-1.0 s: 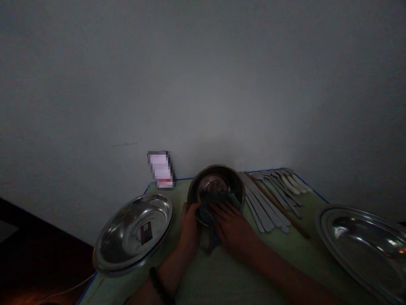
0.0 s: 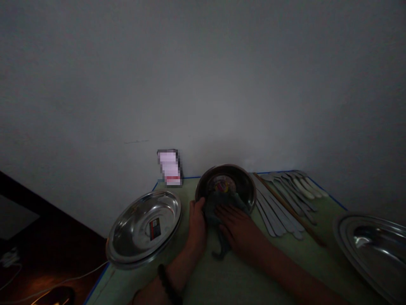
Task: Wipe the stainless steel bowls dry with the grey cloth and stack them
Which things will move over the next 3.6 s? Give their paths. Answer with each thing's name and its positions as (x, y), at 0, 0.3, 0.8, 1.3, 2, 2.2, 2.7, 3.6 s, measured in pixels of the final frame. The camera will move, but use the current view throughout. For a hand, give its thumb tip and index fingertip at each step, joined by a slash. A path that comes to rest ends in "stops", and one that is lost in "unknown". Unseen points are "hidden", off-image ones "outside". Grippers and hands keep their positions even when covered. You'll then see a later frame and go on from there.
grey cloth: (221, 213) (231, 205) (237, 200) (238, 197) (236, 198) stops
left hand: (201, 198)/(203, 199) (201, 196)/(201, 190) (206, 197)/(203, 193) (208, 199)/(204, 197) (209, 197)/(204, 198) (208, 197)/(208, 200) (207, 196)/(202, 196) (207, 195)/(205, 190)
right hand: (220, 225)/(212, 211) (227, 218)/(221, 210) (227, 215)/(227, 202) (227, 215)/(228, 200) (228, 216)/(224, 203) (228, 215)/(226, 201) (226, 217)/(220, 204) (228, 216)/(222, 204)

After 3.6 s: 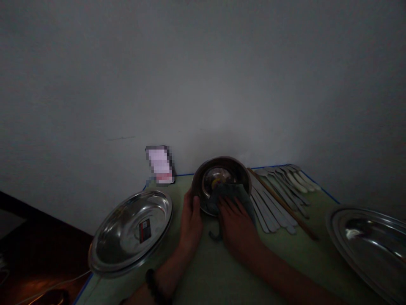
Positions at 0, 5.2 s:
grey cloth: (231, 198) (213, 203)
right hand: (222, 215)/(216, 203) (220, 192)/(217, 196)

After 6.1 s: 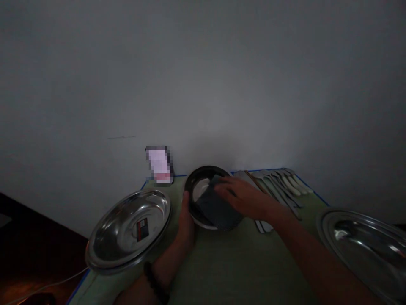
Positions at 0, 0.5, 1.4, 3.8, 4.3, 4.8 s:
round stainless steel bowl: (209, 197) (212, 196) (213, 198) (226, 177) (217, 166) (200, 157)
grey cloth: (219, 206) (223, 205) (235, 205) (221, 176) (203, 165) (209, 172)
left hand: (187, 191)/(198, 187) (190, 192)/(201, 189) (192, 191)/(205, 188) (209, 173)/(204, 165) (195, 158)/(203, 157) (177, 149)/(180, 149)
right hand: (216, 193)/(216, 189) (231, 185)/(229, 184) (246, 192)/(241, 182) (214, 164)/(212, 161) (196, 163)/(200, 155) (201, 176)/(196, 186)

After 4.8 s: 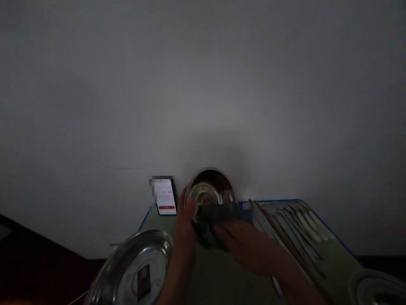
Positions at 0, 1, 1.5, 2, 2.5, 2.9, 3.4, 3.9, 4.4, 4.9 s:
round stainless steel bowl: (211, 202) (222, 231) (229, 252) (232, 277) (221, 269) (219, 262) (206, 198) (225, 245) (222, 189) (228, 227)
grey cloth: (221, 220) (223, 237) (245, 191) (237, 218) (245, 230) (235, 218) (226, 203) (235, 203) (234, 201) (248, 205)
right hand: (214, 229)/(207, 235) (235, 254)/(211, 232) (236, 211)/(228, 186) (233, 216)/(226, 209) (236, 222)/(231, 215) (226, 204)/(234, 205) (221, 197)/(226, 191) (233, 199)/(234, 192) (235, 185)/(231, 202) (242, 199)/(247, 191)

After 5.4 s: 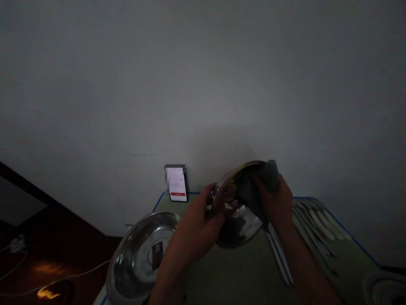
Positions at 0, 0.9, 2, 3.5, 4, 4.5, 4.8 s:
round stainless steel bowl: (240, 204) (224, 200) (245, 200) hidden (238, 197) (205, 177) (198, 177)
grey cloth: (257, 187) (253, 190) (258, 191) (252, 189) (227, 211) (216, 202) (232, 187)
left hand: (225, 208)/(226, 187) (204, 186)/(207, 174) (238, 190)/(228, 171) unknown
right hand: (252, 176)/(261, 180) (247, 183)/(253, 179) (252, 182)/(245, 179) (239, 192)/(233, 189) (218, 210)/(213, 205) (200, 230)/(195, 198) (218, 203)/(207, 199)

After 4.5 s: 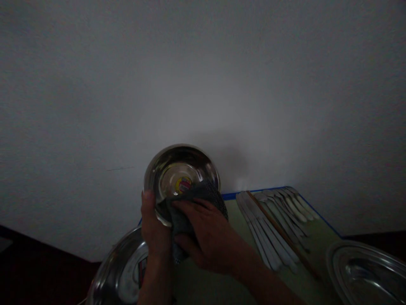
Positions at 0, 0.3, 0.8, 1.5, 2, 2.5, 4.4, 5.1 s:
round stainless steel bowl: (181, 186) (172, 187) (173, 183) (202, 178) (223, 226) (219, 185) (213, 233) (208, 202)
grey cloth: (192, 209) (208, 192) (190, 206) (210, 198) (234, 183) (237, 182) (224, 190) (228, 192)
left hand: (147, 189)/(159, 191) (138, 190)/(153, 183) (165, 197)/(143, 193) (192, 227)/(171, 198) (208, 198)/(215, 185) (240, 235)/(192, 178) (194, 196)/(202, 184) (198, 207)/(192, 176)
right hand: (176, 240)/(171, 208) (195, 210)/(185, 208) (180, 223)/(166, 217) (201, 196)/(208, 184) (228, 186)/(230, 181) (228, 175)/(227, 176) (220, 188)/(226, 184) (221, 185)/(229, 174)

